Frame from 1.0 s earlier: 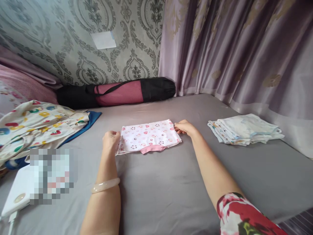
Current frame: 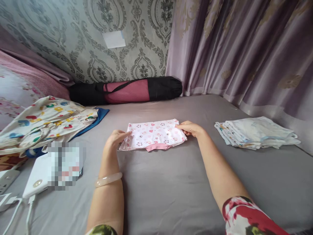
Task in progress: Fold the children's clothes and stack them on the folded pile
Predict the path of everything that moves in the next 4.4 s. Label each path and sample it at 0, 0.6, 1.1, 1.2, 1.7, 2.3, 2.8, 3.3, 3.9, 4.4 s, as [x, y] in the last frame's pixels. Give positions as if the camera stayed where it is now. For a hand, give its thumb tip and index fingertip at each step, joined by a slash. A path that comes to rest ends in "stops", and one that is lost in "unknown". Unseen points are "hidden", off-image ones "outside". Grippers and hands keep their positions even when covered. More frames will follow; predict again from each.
folded pink patterned garment: [154, 135] [155, 136] [183, 133] [192, 133] [256, 125] [273, 123] [262, 127] [255, 128] [254, 129] [252, 129]
right hand: [175, 127]/[180, 129] [176, 130]/[181, 131] [204, 128]/[212, 130] [212, 126]/[220, 129] [277, 113]/[283, 112] [299, 109]/[302, 108] [295, 117]/[293, 114] [283, 123]/[281, 119] [280, 127]/[283, 125] [280, 123]/[279, 123]

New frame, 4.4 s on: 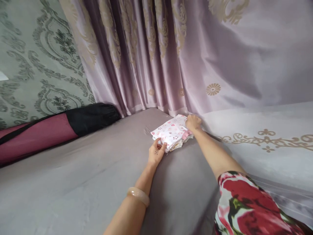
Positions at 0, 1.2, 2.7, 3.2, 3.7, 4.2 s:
folded pink patterned garment: [173, 131] [118, 159] stops
left hand: [166, 143]/[162, 139] [100, 181]/[100, 186] unknown
right hand: [186, 119]/[187, 119] [155, 133]/[155, 127] [68, 194]/[76, 180] [67, 195]/[74, 181] [51, 180]/[67, 154] [44, 156]/[55, 153]

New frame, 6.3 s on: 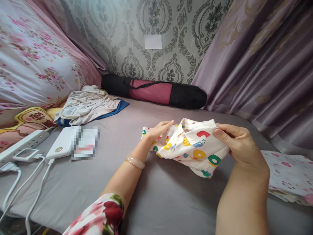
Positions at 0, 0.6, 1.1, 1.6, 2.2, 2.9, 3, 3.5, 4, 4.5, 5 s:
white shirt with colorful letters: [188, 146] [187, 147] [200, 116] [188, 102] [207, 96] [208, 99] [214, 103] hidden [178, 164] [174, 157] [171, 148]
left hand: [174, 122]/[175, 126] [162, 115]/[161, 115] [152, 63]/[151, 69] unknown
right hand: [213, 131]/[210, 131] [210, 129]/[205, 130] [244, 82]/[234, 86] [253, 60]/[241, 63] [256, 53]/[243, 59] [272, 46]/[256, 50] [285, 41]/[263, 49] unknown

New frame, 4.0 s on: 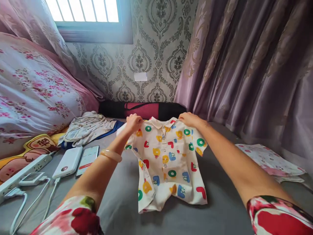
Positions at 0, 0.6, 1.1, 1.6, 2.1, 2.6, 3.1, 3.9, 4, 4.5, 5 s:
white shirt with colorful letters: [167, 160] [167, 161] [164, 155] [164, 156] [164, 155] [164, 151] [162, 153] [162, 148] stops
left hand: [141, 120]/[142, 122] [146, 130]/[147, 131] [148, 126]/[148, 127] [155, 126]/[153, 128] [152, 127]/[150, 127] [138, 130]/[134, 131] [134, 129]/[133, 128] [134, 138]/[130, 142] [135, 142]/[130, 147] [136, 154]/[130, 160] [133, 155]/[128, 161]
right hand: [180, 120]/[179, 121] [178, 131]/[176, 132] [177, 129]/[175, 129] [170, 127]/[172, 130] [172, 128]/[174, 130] [186, 135]/[188, 135] [191, 133]/[190, 132] unknown

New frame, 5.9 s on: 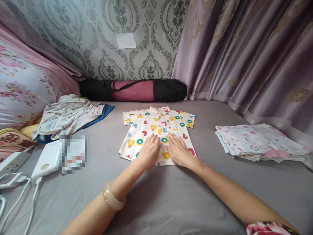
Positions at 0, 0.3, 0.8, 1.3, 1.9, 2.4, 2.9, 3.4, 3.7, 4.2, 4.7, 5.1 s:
left hand: [157, 146]/[159, 139] [166, 152]/[165, 141] [169, 153]/[166, 142] [169, 153]/[166, 142] [169, 153]/[166, 142] [169, 153]/[165, 141] [168, 151]/[165, 141] [149, 142]/[146, 133] [144, 141]/[140, 133] [149, 141]/[143, 134] [149, 139]/[141, 133] [148, 138]/[141, 132]
right hand: [169, 146]/[167, 137] [167, 144]/[165, 134] [162, 125]/[164, 119] [163, 117]/[165, 112] [159, 112]/[164, 109] [164, 109]/[166, 107] unknown

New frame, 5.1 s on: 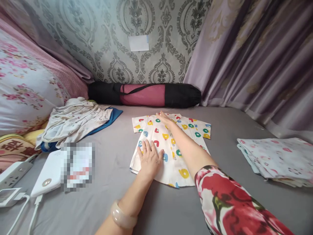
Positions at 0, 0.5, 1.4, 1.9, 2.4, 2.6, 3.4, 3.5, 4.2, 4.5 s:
white shirt with colorful letters: [169, 145] [169, 145] [172, 146] [174, 141] [177, 144] [176, 145] [175, 149] [171, 148] [169, 147] [166, 146]
left hand: [161, 150]/[152, 142] [177, 158]/[176, 147] [207, 134]/[206, 136] [209, 133]/[208, 131] [205, 123]/[204, 123] [197, 119]/[196, 119] unknown
right hand: [157, 114]/[161, 111] [197, 137]/[193, 131] [204, 144]/[203, 148] [206, 147]/[204, 145] [205, 150]/[202, 150] [203, 152]/[201, 151] [199, 175]/[191, 166] [200, 180]/[192, 173] [201, 147]/[194, 143] [186, 134]/[185, 127]

